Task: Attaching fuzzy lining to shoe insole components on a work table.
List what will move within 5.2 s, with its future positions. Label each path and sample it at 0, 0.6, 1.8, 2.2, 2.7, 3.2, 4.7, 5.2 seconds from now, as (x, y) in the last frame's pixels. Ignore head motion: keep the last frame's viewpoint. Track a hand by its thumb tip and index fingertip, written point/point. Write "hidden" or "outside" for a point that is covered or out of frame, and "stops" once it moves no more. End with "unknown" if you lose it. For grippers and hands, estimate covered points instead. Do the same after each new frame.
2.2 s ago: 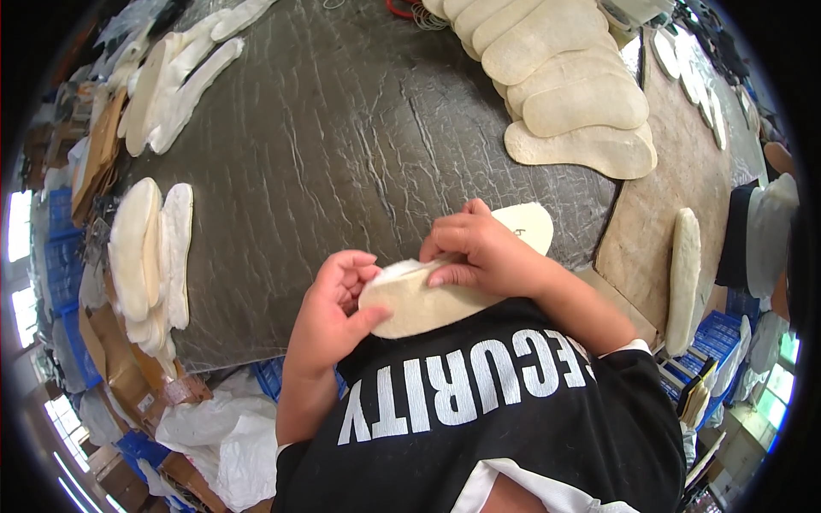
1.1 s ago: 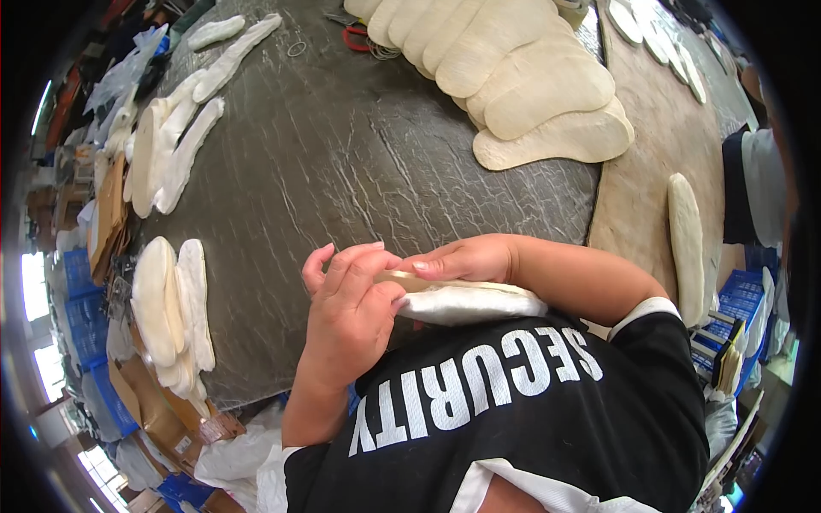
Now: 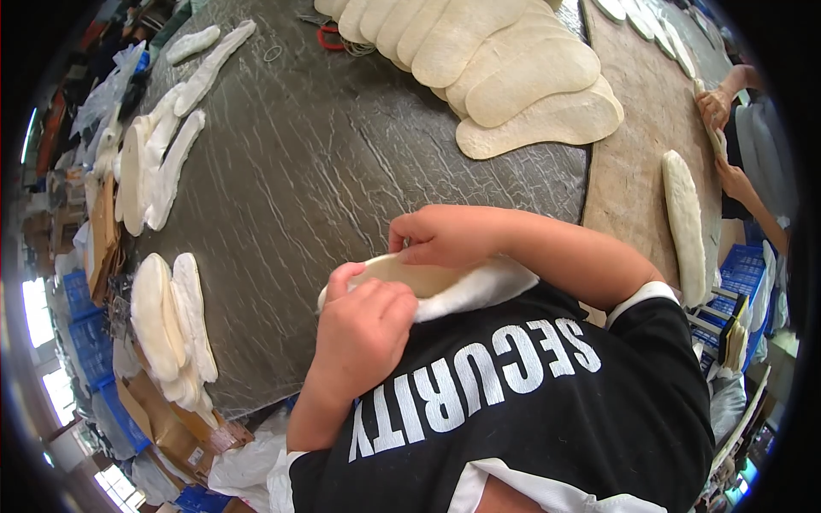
cream insole with white fuzzy lining: (434, 286) (433, 298) (404, 305) (406, 305) (385, 309) (389, 295) (401, 270) (442, 263)
left hand: (406, 318)/(409, 315) (382, 311)/(377, 301) (374, 325)/(366, 301) (372, 313)/(361, 306) (344, 321)/(328, 306) (361, 320)/(365, 306) (337, 245)/(332, 233) (391, 232)/(392, 233)
right hand: (406, 258)/(402, 254) (475, 328)/(410, 287) (443, 311)/(419, 290) (448, 310)/(418, 291) (415, 310)/(405, 289) (409, 297)/(413, 280) (388, 229)/(376, 224) (393, 203)/(408, 198)

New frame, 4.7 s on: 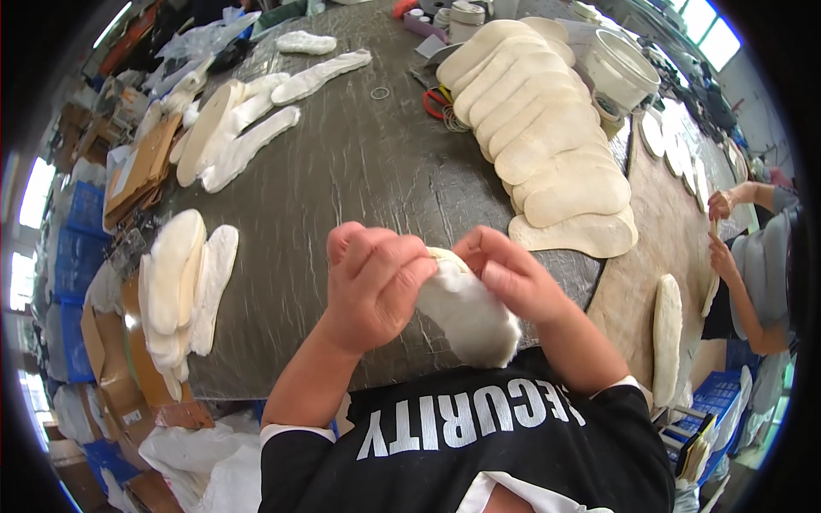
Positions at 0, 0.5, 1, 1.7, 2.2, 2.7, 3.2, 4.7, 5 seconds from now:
cream insole with white fuzzy lining: (464, 308) (490, 313) (492, 315) (478, 308) (460, 307) (459, 307) (460, 314) (499, 314) (500, 318)
left hand: (420, 274)/(425, 263) (461, 280)/(466, 279) (466, 284)/(469, 278) (445, 312)/(449, 298) (416, 280)/(399, 249) (414, 272)/(407, 267) (416, 276)/(420, 273) (496, 288)/(485, 290) (496, 283)/(483, 288)
right hand: (466, 275)/(452, 269) (471, 258)/(479, 259) (473, 258)/(482, 265) (486, 232)/(442, 242) (445, 352)/(412, 282) (454, 328)/(415, 277) (453, 356)/(416, 289) (482, 320)/(482, 283) (477, 338)/(479, 299)

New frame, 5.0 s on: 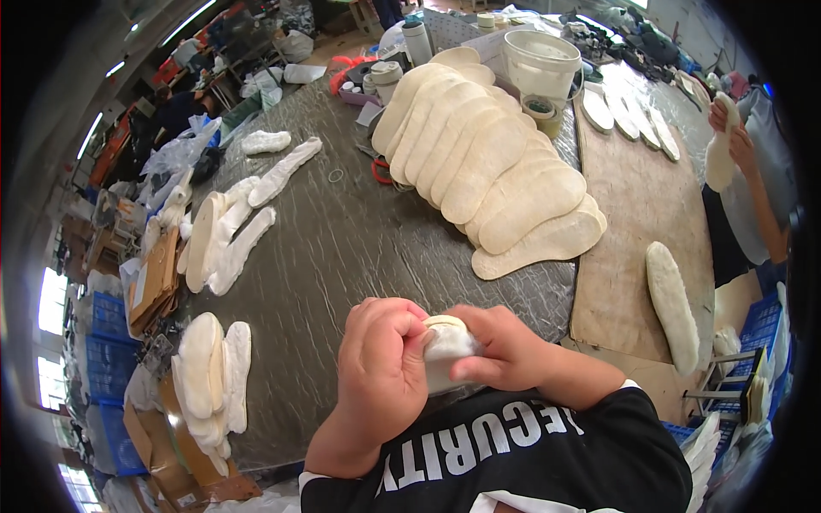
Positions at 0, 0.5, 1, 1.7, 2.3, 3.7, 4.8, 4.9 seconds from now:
cream insole with white fuzzy lining: (445, 351) (468, 350) (454, 339) (502, 330) (526, 323) (425, 358) stops
left hand: (425, 325)/(413, 332) (410, 325)/(407, 322) (424, 320)/(423, 311) (490, 298)/(495, 290) (520, 300)/(519, 295) (429, 357)/(414, 351) (434, 385)/(419, 347) (448, 395)/(432, 348)
right hand: (436, 372)/(431, 339) (489, 311)/(482, 315) (459, 317)/(460, 313) (503, 303)/(499, 300) (533, 291)/(523, 285) (464, 328)/(456, 320) (451, 383)/(428, 339) (452, 406)/(424, 350)

